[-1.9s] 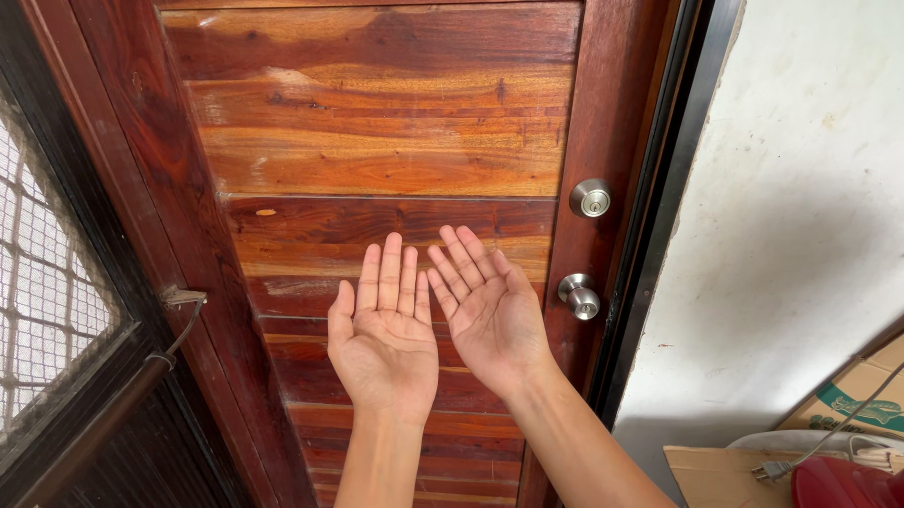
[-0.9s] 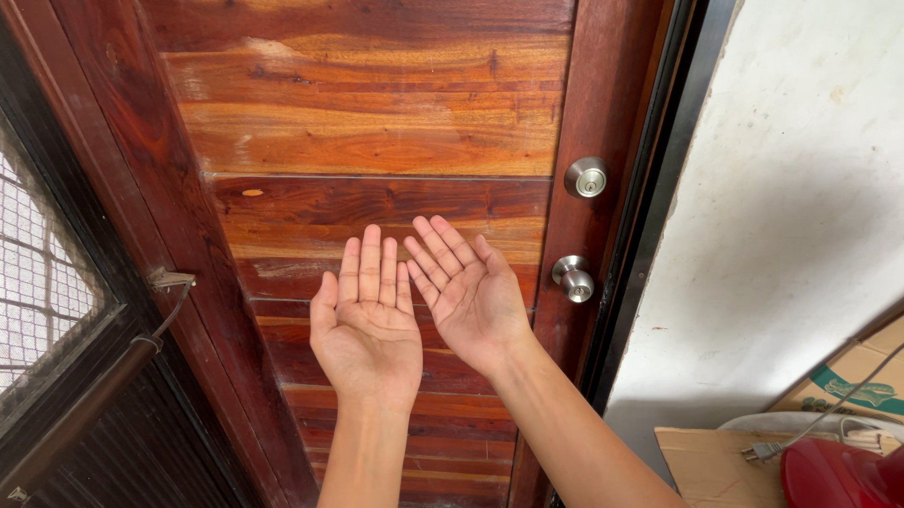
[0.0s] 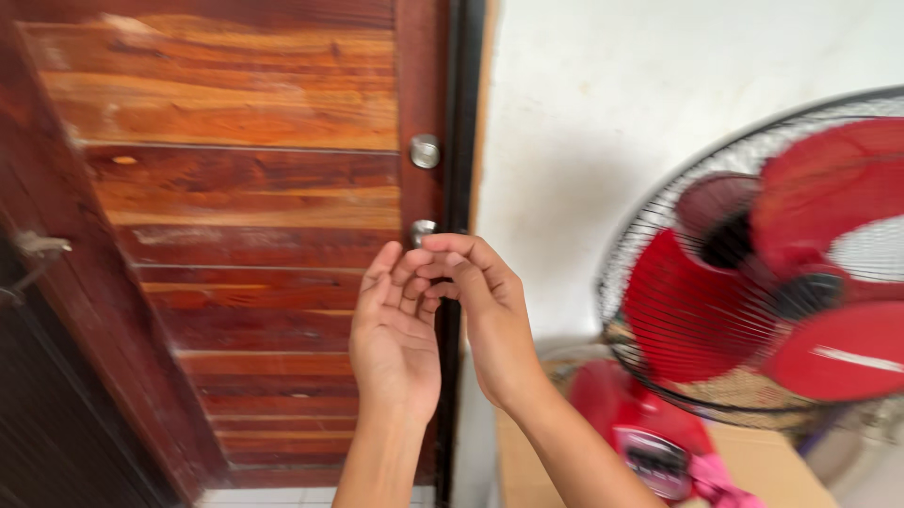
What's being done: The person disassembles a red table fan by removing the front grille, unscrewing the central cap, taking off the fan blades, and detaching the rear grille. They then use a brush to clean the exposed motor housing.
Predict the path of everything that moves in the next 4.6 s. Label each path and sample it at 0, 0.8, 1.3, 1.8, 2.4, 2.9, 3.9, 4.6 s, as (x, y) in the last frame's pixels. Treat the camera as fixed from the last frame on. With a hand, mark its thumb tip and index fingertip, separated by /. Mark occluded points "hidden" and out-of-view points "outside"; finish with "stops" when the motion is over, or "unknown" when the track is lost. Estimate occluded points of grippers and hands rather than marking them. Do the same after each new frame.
black wire front grille with red badge: (805, 303) (805, 303) (805, 303) (803, 320) (769, 308) (752, 291) (713, 299) (716, 305)
red table fan: (720, 310) (720, 310) (720, 310) (738, 345) (711, 336) (699, 324) (670, 329) (673, 332)
left hand: (379, 271)/(396, 243) (753, 279)/(710, 183) (773, 230)/(708, 164) (735, 195)/(668, 170) (619, 274)/(600, 269) (592, 277)/(590, 279) (525, 284)/(543, 290) (524, 279)/(544, 275)
right hand: (454, 257)/(425, 246) (820, 268)/(845, 201) outside outside outside outside outside outside

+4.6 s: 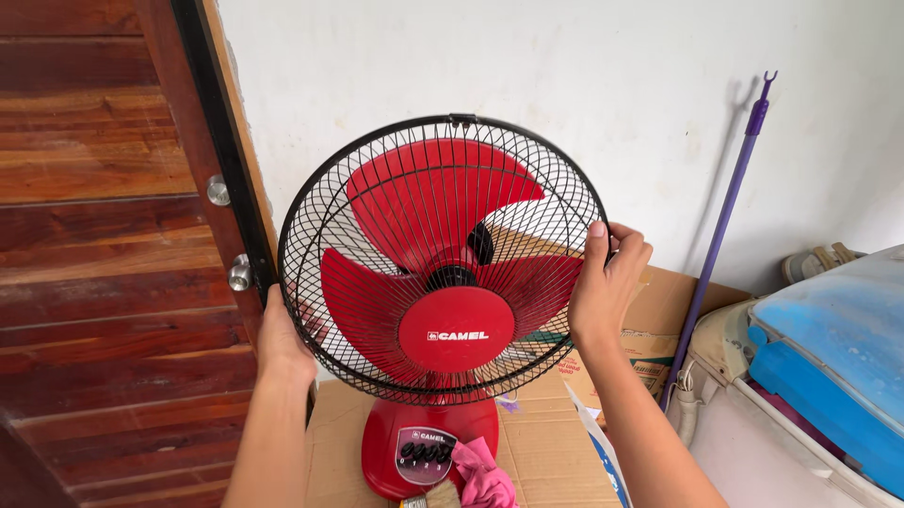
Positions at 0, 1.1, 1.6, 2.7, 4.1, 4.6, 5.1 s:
left hand: (279, 283)/(304, 278) (244, 275)/(264, 269) (310, 251)/(282, 244) (310, 253)/(286, 244) (313, 260)/(285, 249) (320, 260)/(289, 250) (310, 272)/(286, 262)
right hand: (600, 228)/(605, 232) (599, 239)/(599, 243) (614, 244)/(579, 266) (562, 322)/(523, 313) (469, 379)/(435, 381) (464, 393)/(436, 387) (460, 391)/(436, 387)

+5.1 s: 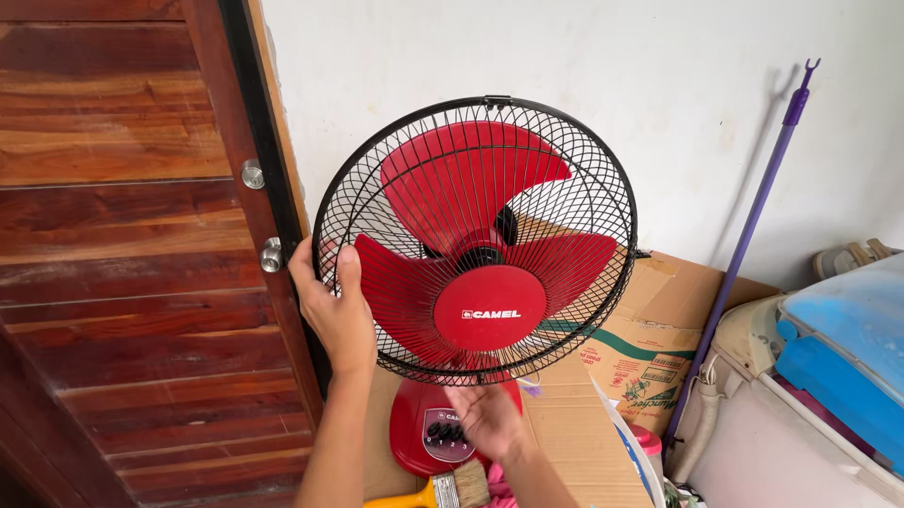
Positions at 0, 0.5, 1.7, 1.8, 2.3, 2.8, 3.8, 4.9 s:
black wire front grille with red badge: (482, 262) (469, 261) (489, 265) (485, 269) (483, 268) (463, 244) (305, 440) (132, 393)
left hand: (347, 249)/(322, 239) (338, 266)/(294, 282) (312, 272)/(334, 282) (308, 276)/(332, 287) (299, 290)/(314, 294) (272, 266)/(276, 271) (63, 447)/(190, 459) outside
right hand: (481, 375)/(457, 369) (616, 311)/(573, 294) (668, 267)/(637, 275) (662, 254)/(637, 267) (652, 271)/(642, 274) (644, 258)/(631, 259) (517, 285)/(513, 311) (242, 316)/(227, 271)

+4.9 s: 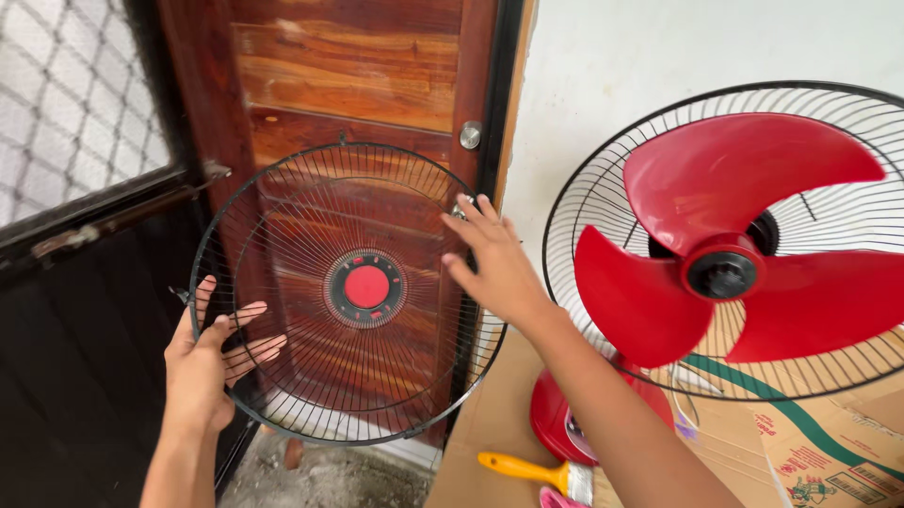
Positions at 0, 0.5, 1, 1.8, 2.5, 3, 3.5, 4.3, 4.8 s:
black wire front grille with red badge: (353, 291) (404, 228) (455, 225) (538, 224) (584, 271) (586, 272) (577, 266) (545, 253) (545, 253)
round black blade cap: (720, 274) (720, 274) (720, 274) (720, 274) (720, 274) (720, 274) (720, 274) (720, 274) (689, 291)
left hand: (220, 319)/(214, 282) (325, 230)/(327, 207) (388, 222)/(394, 207) (480, 245)/(477, 224) (522, 287)/(525, 279) (511, 284)/(516, 287) (508, 273)/(505, 258) (437, 268)/(435, 264) (605, 290)/(605, 248)
right hand: (447, 260)/(446, 218) (431, 181)/(436, 119) (457, 177)/(463, 126) (453, 202)/(495, 176) (504, 243)/(544, 231) (509, 247)/(545, 230) (497, 241)/(542, 228) (437, 271)/(446, 273) (667, 305)/(728, 295)

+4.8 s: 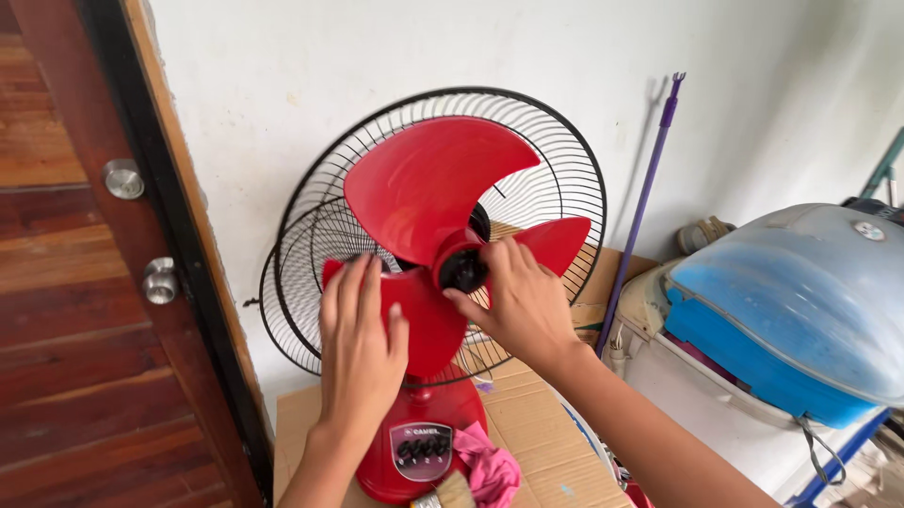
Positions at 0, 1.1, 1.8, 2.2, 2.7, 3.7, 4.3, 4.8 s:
round black blade cap: (462, 270) (478, 267) (482, 263) (487, 263) (481, 259) (480, 263) stops
left hand: (395, 305)/(375, 262) (460, 253)/(446, 258) (459, 255)/(446, 261) (468, 254)/(448, 250) stops
right hand: (452, 290)/(491, 260) (461, 283)/(497, 275) (475, 261)/(498, 281) (481, 268)/(506, 256) (469, 280)/(496, 268) (472, 280)/(497, 268) (480, 268)/(497, 252) (477, 265)/(502, 273)

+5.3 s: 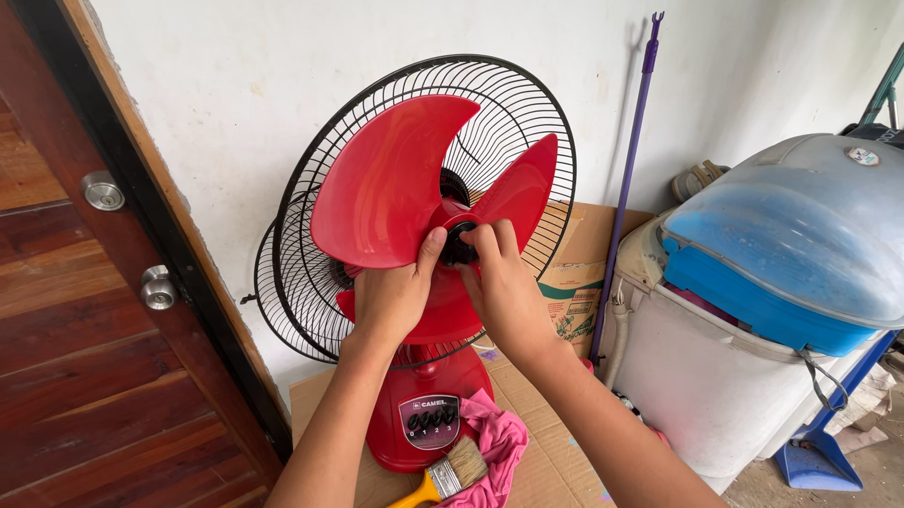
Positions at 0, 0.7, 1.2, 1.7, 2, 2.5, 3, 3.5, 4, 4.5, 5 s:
round black blade cap: (462, 241) (461, 241) (464, 244) (460, 244) (461, 242) (460, 244) (459, 241) (460, 244) (480, 274) (495, 376) (502, 430)
yellow-handled paintbrush: (439, 480) (439, 480) (439, 480) (439, 480) (439, 480) (439, 480) (439, 480) (439, 480) (439, 480) (439, 480) (407, 495)
left hand: (440, 230)/(428, 238) (438, 232)/(427, 235) (439, 233)/(426, 237) (437, 234)/(424, 235) (435, 234)/(424, 238) (434, 234)/(423, 238) (433, 233)/(423, 236) (434, 232)/(420, 232) (435, 242)/(418, 248) (399, 296)/(383, 254) (491, 467)/(477, 421)
right hand: (463, 269)/(469, 234) (459, 272)/(468, 239) (448, 262)/(475, 233) (465, 241)/(484, 245) (453, 254)/(480, 241) (455, 269)/(466, 243) (457, 269)/(469, 237) (447, 254)/(479, 235) (503, 272)/(489, 266) (492, 377)/(491, 369) (496, 429)/(501, 426)

